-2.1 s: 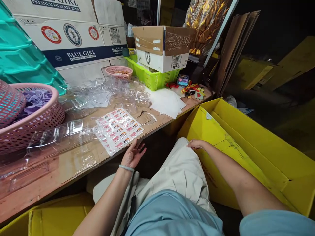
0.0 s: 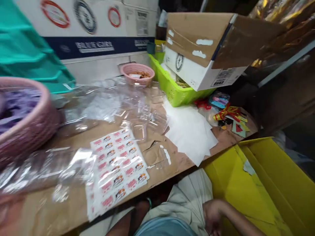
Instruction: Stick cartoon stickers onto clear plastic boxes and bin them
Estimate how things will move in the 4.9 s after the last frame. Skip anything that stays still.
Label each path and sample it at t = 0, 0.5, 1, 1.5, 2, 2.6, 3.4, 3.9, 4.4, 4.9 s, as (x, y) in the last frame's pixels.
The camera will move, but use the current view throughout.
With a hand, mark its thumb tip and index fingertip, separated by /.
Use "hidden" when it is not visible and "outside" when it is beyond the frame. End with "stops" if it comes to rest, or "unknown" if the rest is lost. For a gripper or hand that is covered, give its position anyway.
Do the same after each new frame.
right hand: outside (188, 184)/(190, 185) (194, 205)/(197, 211) (117, 198)/(111, 179) (122, 199)/(120, 180) (125, 202)/(112, 202) (120, 201)/(111, 200) (122, 195)/(116, 191) (128, 179)/(127, 179) (124, 189)/(120, 188)

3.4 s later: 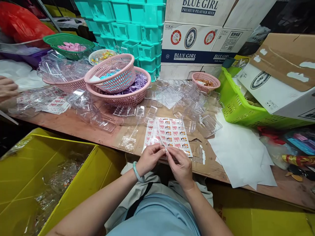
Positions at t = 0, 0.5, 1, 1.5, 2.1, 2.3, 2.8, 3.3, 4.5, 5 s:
clear plastic box: hidden hidden hidden hidden hidden hidden hidden hidden (198, 122) (183, 137)
left hand: (168, 150)/(167, 154) (172, 148)/(171, 152) (173, 147)/(172, 152) (174, 146)/(172, 152) (176, 146)/(173, 151) (175, 145)/(172, 151) (176, 146)/(172, 149) (166, 148)/(163, 151) (175, 136)/(175, 134) (177, 128)/(179, 135)
right hand: (170, 154)/(166, 150) (172, 152)/(169, 148) (177, 146)/(175, 147) (174, 149)/(172, 148) (175, 150)/(173, 147) (174, 149)/(172, 147) (175, 148)/(173, 147) (192, 141)/(192, 141) (194, 126)/(203, 119) (192, 146)/(186, 141)

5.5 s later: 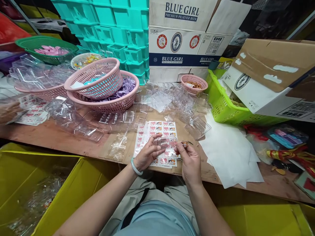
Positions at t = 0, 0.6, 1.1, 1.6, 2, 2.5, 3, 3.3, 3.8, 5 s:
clear plastic box: (166, 146) (166, 146) (166, 145) (166, 145) (166, 145) (166, 144) (168, 142) (230, 143) (231, 146) (231, 146)
small cartoon sticker: (184, 145) (175, 145) (174, 145) (174, 145) (172, 145) (168, 145) (169, 144) (221, 143) (224, 148) (224, 148)
left hand: (160, 147)/(162, 136) (160, 149)/(162, 137) (160, 149)/(162, 137) (161, 149)/(161, 137) (164, 145)/(162, 138) (165, 145)/(162, 138) (167, 147)/(166, 138) (175, 158)/(176, 141) (146, 151)/(144, 144) (153, 154)/(155, 155)
right hand: (179, 144)/(177, 148) (170, 145)/(170, 148) (169, 145)/(170, 149) (169, 144)/(169, 147) (168, 145)/(169, 150) (175, 143)/(175, 146) (177, 144)/(176, 136) (224, 148)/(238, 144) (163, 163)/(163, 147) (154, 153)/(150, 148)

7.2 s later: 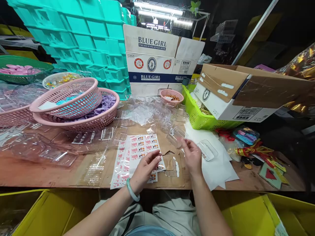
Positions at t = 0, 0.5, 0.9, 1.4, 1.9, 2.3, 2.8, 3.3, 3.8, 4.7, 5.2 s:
clear plastic box: hidden (181, 123) (150, 152) (134, 160) (139, 161) (139, 162) (138, 162) (138, 161) (144, 158) (187, 135) (187, 135)
small cartoon sticker: (174, 130) (188, 119) (165, 133) (162, 142) (148, 158) (146, 160) (144, 160) (143, 160) (144, 161) (187, 138) (187, 138)
left hand: (162, 157)/(162, 153) (155, 153)/(156, 149) (141, 155)/(146, 142) (133, 157)/(136, 151) (134, 158)/(137, 152) (133, 159)/(136, 152) (133, 159)/(136, 152) (137, 160)/(138, 153) (139, 161)/(138, 154) (127, 167)/(125, 159) (128, 164)/(125, 158)
right hand: (178, 141)/(179, 137) (178, 133)/(191, 119) (158, 159)/(162, 138) (155, 147)/(158, 140) (144, 159)/(148, 164) (143, 160)/(147, 167) (141, 160)/(148, 167) (141, 160)/(148, 168) (149, 158)/(158, 148) (154, 160)/(154, 148) (136, 182)/(140, 158)

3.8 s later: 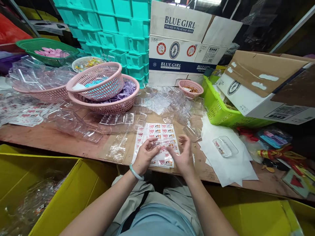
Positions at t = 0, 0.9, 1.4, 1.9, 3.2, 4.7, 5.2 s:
clear plastic box: (165, 144) (211, 128) stops
clear plastic box: (193, 132) (193, 132) (193, 132) (193, 132) (193, 132) (167, 135) (160, 144)
small cartoon sticker: (166, 147) (210, 130) stops
left hand: (161, 146)/(158, 139) (149, 149)/(146, 143) (150, 147)/(145, 142) (153, 151)/(149, 150) (156, 143)/(160, 144) (157, 141)/(157, 135) (156, 143)/(155, 138)
right hand: (170, 145)/(178, 137) (173, 148)/(173, 136) (155, 164)/(159, 144) (157, 156)/(156, 148) (161, 149)/(159, 139) (175, 139)/(178, 126) (168, 143)/(168, 145)

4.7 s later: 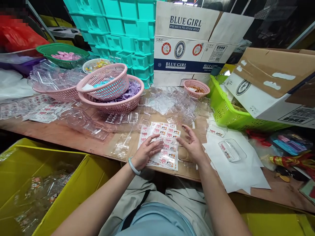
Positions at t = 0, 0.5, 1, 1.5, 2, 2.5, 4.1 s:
cartoon sticker sheet: (163, 146) (163, 146) (163, 146) (163, 146) (163, 146) (163, 146) (158, 151)
clear plastic box: (170, 136) (162, 144) (161, 144) (159, 144) (171, 142) (213, 138) (209, 140)
small cartoon sticker: hidden (169, 142) (165, 143) (161, 145) (172, 145) (212, 143) (207, 144)
left hand: (160, 142)/(160, 136) (158, 143)/(158, 138) (157, 142)/(158, 138) (161, 145)/(158, 139) (168, 145)/(165, 137) (175, 152)/(176, 142) (149, 147)/(147, 145)
right hand: (178, 140)/(182, 126) (170, 143)/(170, 145) (166, 143)/(167, 146) (165, 145)/(168, 148) (178, 144)/(180, 137) (206, 139)/(214, 138) (153, 154)/(154, 141)

